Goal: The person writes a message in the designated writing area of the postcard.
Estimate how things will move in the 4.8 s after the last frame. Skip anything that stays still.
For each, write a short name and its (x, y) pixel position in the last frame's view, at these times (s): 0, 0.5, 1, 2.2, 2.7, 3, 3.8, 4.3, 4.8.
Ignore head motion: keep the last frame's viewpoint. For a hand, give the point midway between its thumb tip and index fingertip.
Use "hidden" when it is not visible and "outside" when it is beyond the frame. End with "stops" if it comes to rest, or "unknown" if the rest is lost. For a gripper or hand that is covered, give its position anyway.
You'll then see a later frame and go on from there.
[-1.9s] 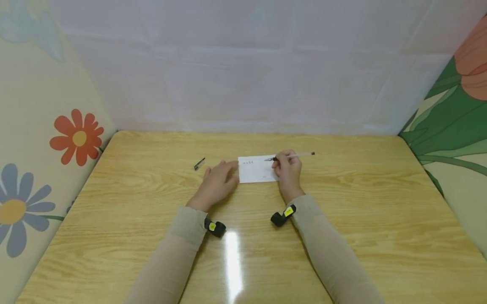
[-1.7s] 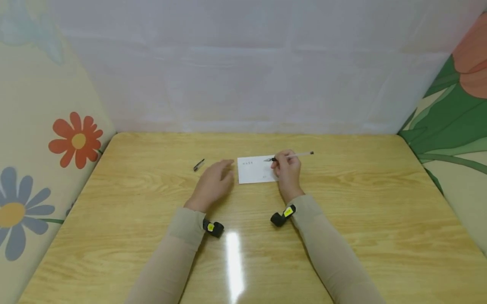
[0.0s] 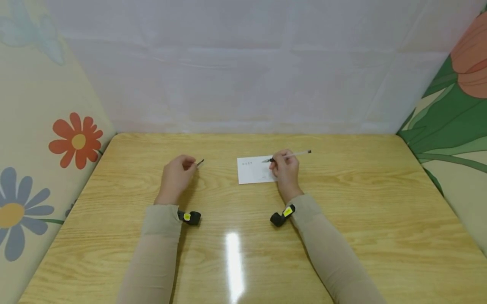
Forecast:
clear pen with black grip: (288, 156) (288, 156) (288, 156) (286, 156) (284, 157) (283, 157) (279, 158) stops
pen cap with black clip: (198, 165) (198, 165) (199, 165) (213, 163) (219, 162) (223, 162) (236, 164) (240, 166) (244, 166)
left hand: (181, 162) (183, 166) (182, 166) (195, 164) (201, 163) (205, 163) (218, 166) (222, 167) (225, 168)
right hand: (259, 156) (259, 156) (258, 156) (256, 156) (254, 156) (254, 156) (249, 158) (245, 159) (245, 161)

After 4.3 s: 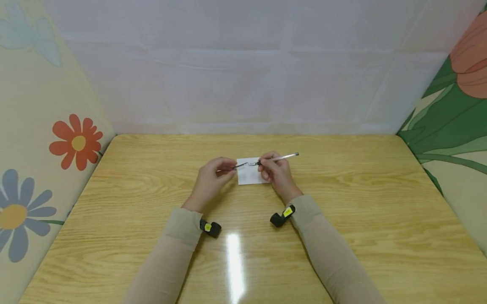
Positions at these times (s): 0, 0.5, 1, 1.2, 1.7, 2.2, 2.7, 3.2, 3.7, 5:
clear pen with black grip: (275, 160) (274, 160) (273, 160) (273, 160) (270, 161) (269, 161) (267, 162) (268, 162) (267, 163) (264, 168)
right hand: (244, 160) (244, 162) (244, 162) (244, 162) (242, 163) (244, 161) (242, 163) (243, 164) (242, 165) (236, 169)

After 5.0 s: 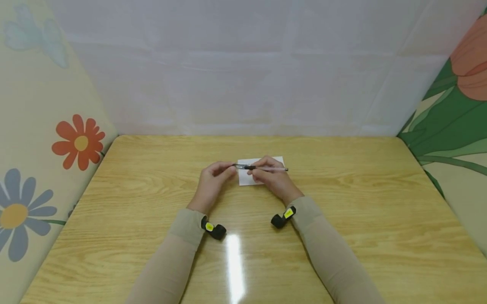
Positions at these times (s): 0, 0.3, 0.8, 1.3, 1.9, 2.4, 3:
clear pen with black grip: (266, 169) (264, 170) (260, 178) (256, 182) (257, 183) (258, 181) hidden

